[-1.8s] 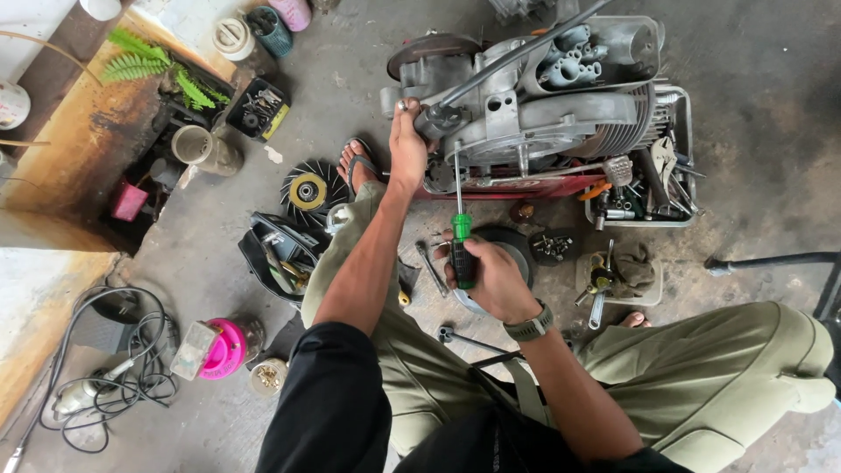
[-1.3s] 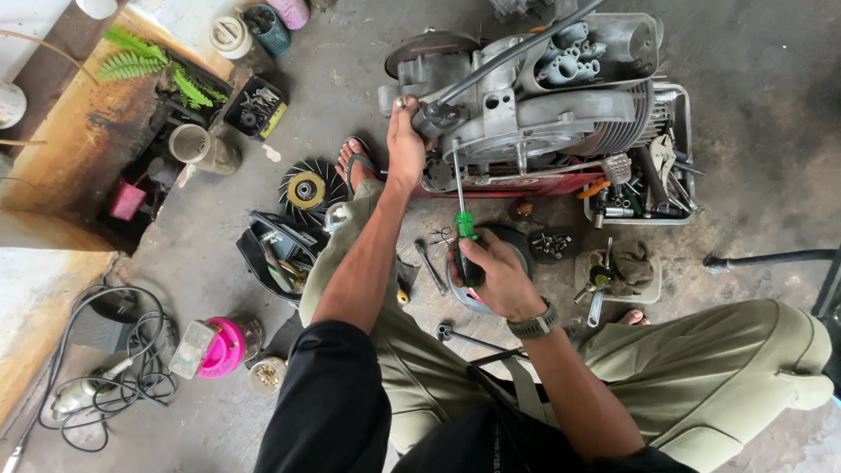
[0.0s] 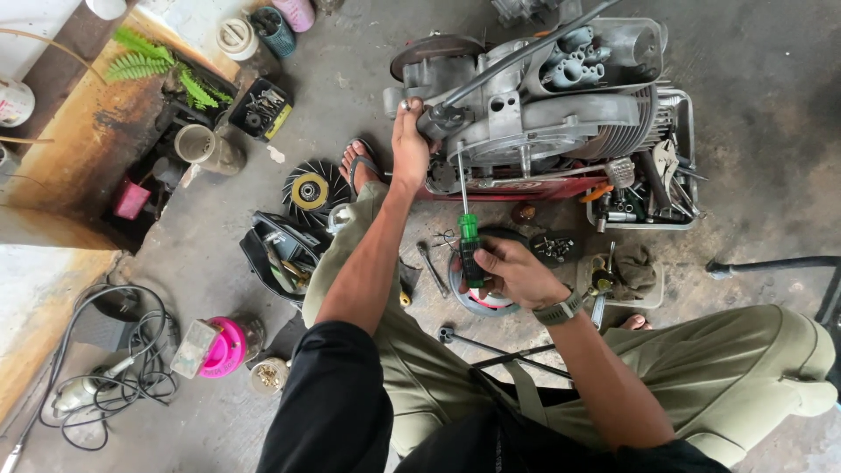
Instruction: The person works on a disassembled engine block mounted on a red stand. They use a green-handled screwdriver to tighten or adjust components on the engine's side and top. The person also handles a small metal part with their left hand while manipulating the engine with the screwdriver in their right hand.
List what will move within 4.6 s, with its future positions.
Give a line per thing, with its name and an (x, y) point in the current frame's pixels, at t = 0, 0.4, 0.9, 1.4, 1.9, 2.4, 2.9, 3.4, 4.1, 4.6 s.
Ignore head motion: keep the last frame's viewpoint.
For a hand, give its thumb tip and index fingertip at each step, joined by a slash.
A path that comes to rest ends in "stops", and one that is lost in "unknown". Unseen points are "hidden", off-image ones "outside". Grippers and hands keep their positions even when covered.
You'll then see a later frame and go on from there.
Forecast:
green-handled screwdriver: (468, 223) (468, 220) (467, 222) (467, 223) (469, 221) (469, 219) (486, 228) (561, 264) (625, 253) (726, 246)
small silver wrench: (405, 106) (405, 102) (405, 103) (406, 105) (405, 106) (405, 103) (403, 107) (400, 112) (452, 238) (528, 241)
left hand: (413, 106)/(418, 114) (414, 106)/(419, 115) (415, 104)/(420, 114) (415, 104)/(420, 114) (416, 105)/(423, 116) (413, 105)/(421, 114) (413, 106)/(422, 112) (410, 113)/(420, 119) (474, 230)/(478, 238) (543, 253)/(542, 254)
right hand: (476, 252)/(459, 249) (475, 251)/(462, 242) (467, 256)/(462, 241) (462, 254)/(458, 241) (464, 251)/(463, 237) (466, 248)/(464, 235) (482, 263)/(479, 247) (556, 298)/(556, 285) (610, 276)/(619, 265) (707, 266)/(714, 256)

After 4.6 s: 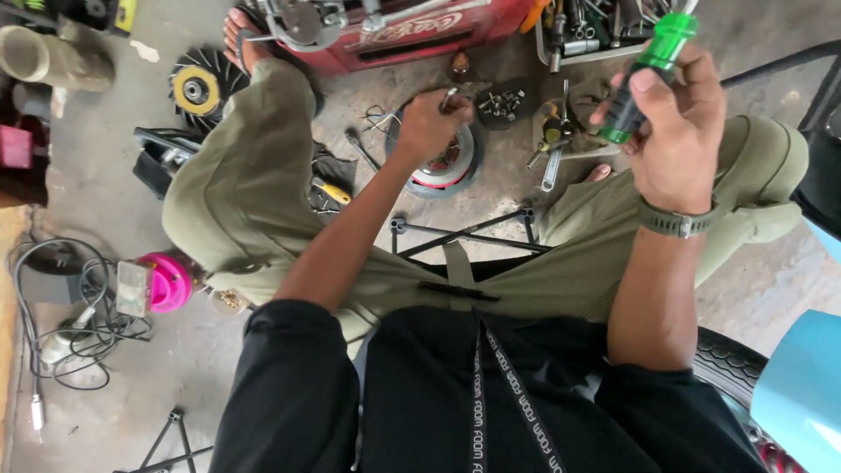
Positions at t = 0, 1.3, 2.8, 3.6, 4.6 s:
green-handled screwdriver: (670, 37) (717, 14) (424, 99) (407, 94) (362, 84)
small silver wrench: (448, 99) (465, 72) outside outside outside
left hand: (468, 112)/(469, 112) (479, 79)/(476, 72) outside outside outside
right hand: (641, 74)/(655, 58) (684, 47)/(690, 48) (425, 147)/(428, 124) (407, 140)/(407, 120) (366, 126)/(363, 110)

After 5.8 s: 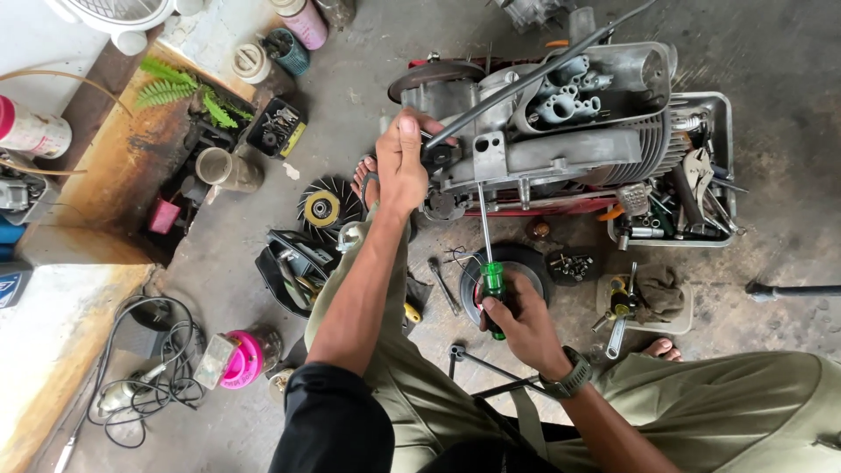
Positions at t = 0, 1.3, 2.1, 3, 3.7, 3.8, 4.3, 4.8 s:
green-handled screwdriver: (491, 268) (475, 255) (479, 252) (477, 255) (476, 256) (475, 254) (483, 256) (479, 260)
small silver wrench: (423, 133) hidden hidden hidden hidden hidden (451, 110) hidden
left hand: (405, 115)/(444, 127) (417, 113)/(442, 130) (400, 101)/(427, 126) (466, 108)/(466, 117) (500, 105)/(475, 131) (502, 96)/(473, 127) (470, 138)/(485, 137) (485, 126)/(479, 137)
right hand: (491, 301)/(488, 280) (479, 277)/(470, 269) (483, 279)/(474, 278) (476, 277)/(472, 283) (474, 280)/(472, 284) stops

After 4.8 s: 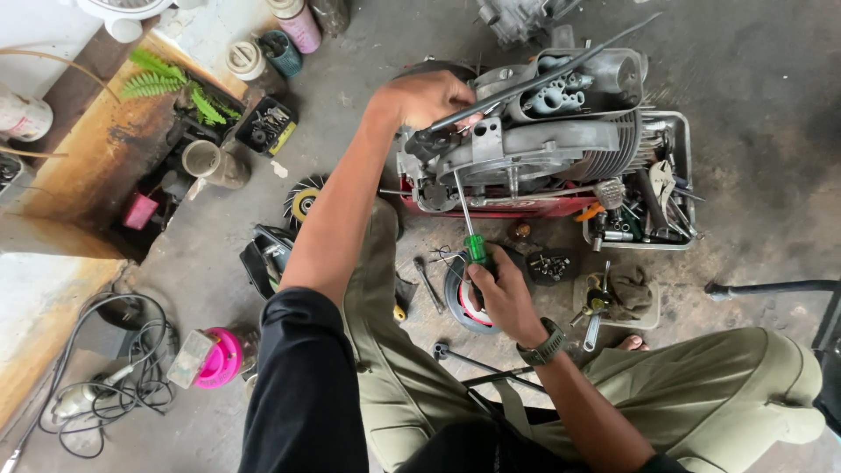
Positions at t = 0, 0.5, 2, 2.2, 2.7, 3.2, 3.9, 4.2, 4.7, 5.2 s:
small silver wrench: hidden hidden (432, 86) (422, 95) (413, 115) (433, 92) (435, 103) (441, 101) (449, 101) (423, 96)
left hand: (481, 117)/(475, 128) (459, 123)/(468, 120) (441, 119)/(449, 110) (438, 117)/(446, 115) (418, 107)/(436, 122) (453, 96)/(431, 125) (441, 122)/(431, 135) (455, 131)/(443, 134) (458, 136)/(436, 135) (461, 136)/(437, 134)

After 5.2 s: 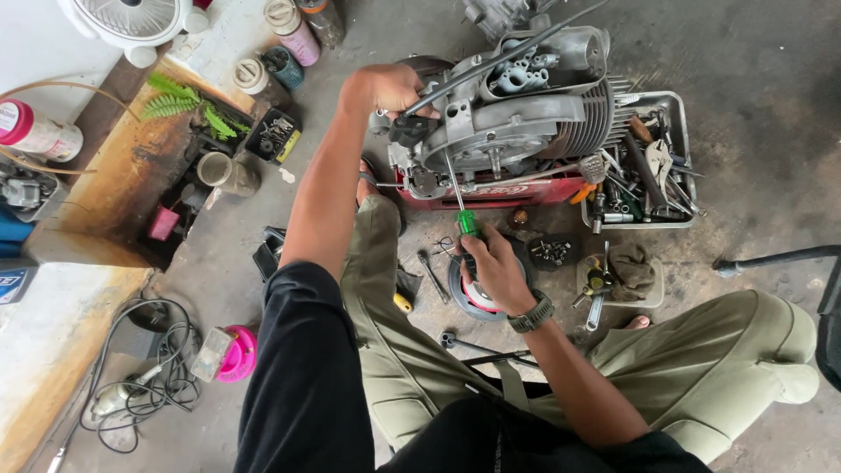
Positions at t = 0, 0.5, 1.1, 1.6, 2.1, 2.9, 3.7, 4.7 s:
small silver wrench: (401, 82) (374, 78) (416, 91) (416, 89) (427, 88) (422, 93) stops
left hand: (440, 118)/(420, 119) (401, 76)/(408, 84) (426, 110)/(433, 110) (429, 105)/(439, 102) (436, 115)/(448, 105) (432, 115)/(429, 120) (428, 114)/(421, 113) (431, 113)/(408, 110)
right hand: (466, 236)/(455, 237) (479, 250)/(474, 256) (484, 247)/(473, 233) (483, 246)/(472, 237) (481, 246)/(473, 238) (477, 245)/(468, 240) (458, 232)/(441, 229) (457, 229)/(435, 225)

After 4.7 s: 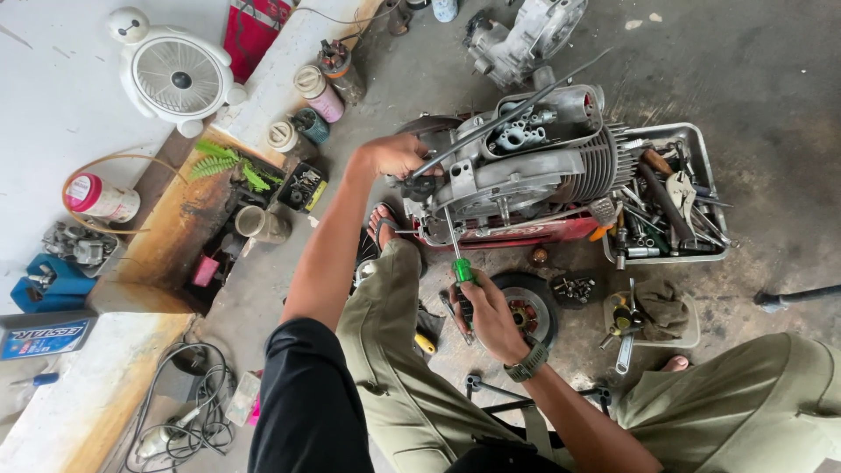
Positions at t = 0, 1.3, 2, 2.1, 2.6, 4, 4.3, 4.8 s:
green-handled screwdriver: (460, 264) (460, 264) (463, 264) (460, 262) (459, 263) (461, 267) (460, 268) (483, 258)
left hand: (440, 173)/(419, 171) (442, 173)/(429, 173) (443, 173)/(429, 172) (442, 174)/(428, 172) (445, 173)/(428, 171) (436, 170)/(415, 183) (435, 168)/(414, 183) (423, 149)/(413, 189)
right hand: (468, 281)/(448, 277) (462, 282)/(453, 281) (463, 269)/(455, 274) (465, 269)/(453, 277) (462, 271)/(452, 277) (462, 276)/(455, 285) (461, 276)/(456, 287) (460, 259)/(455, 271)

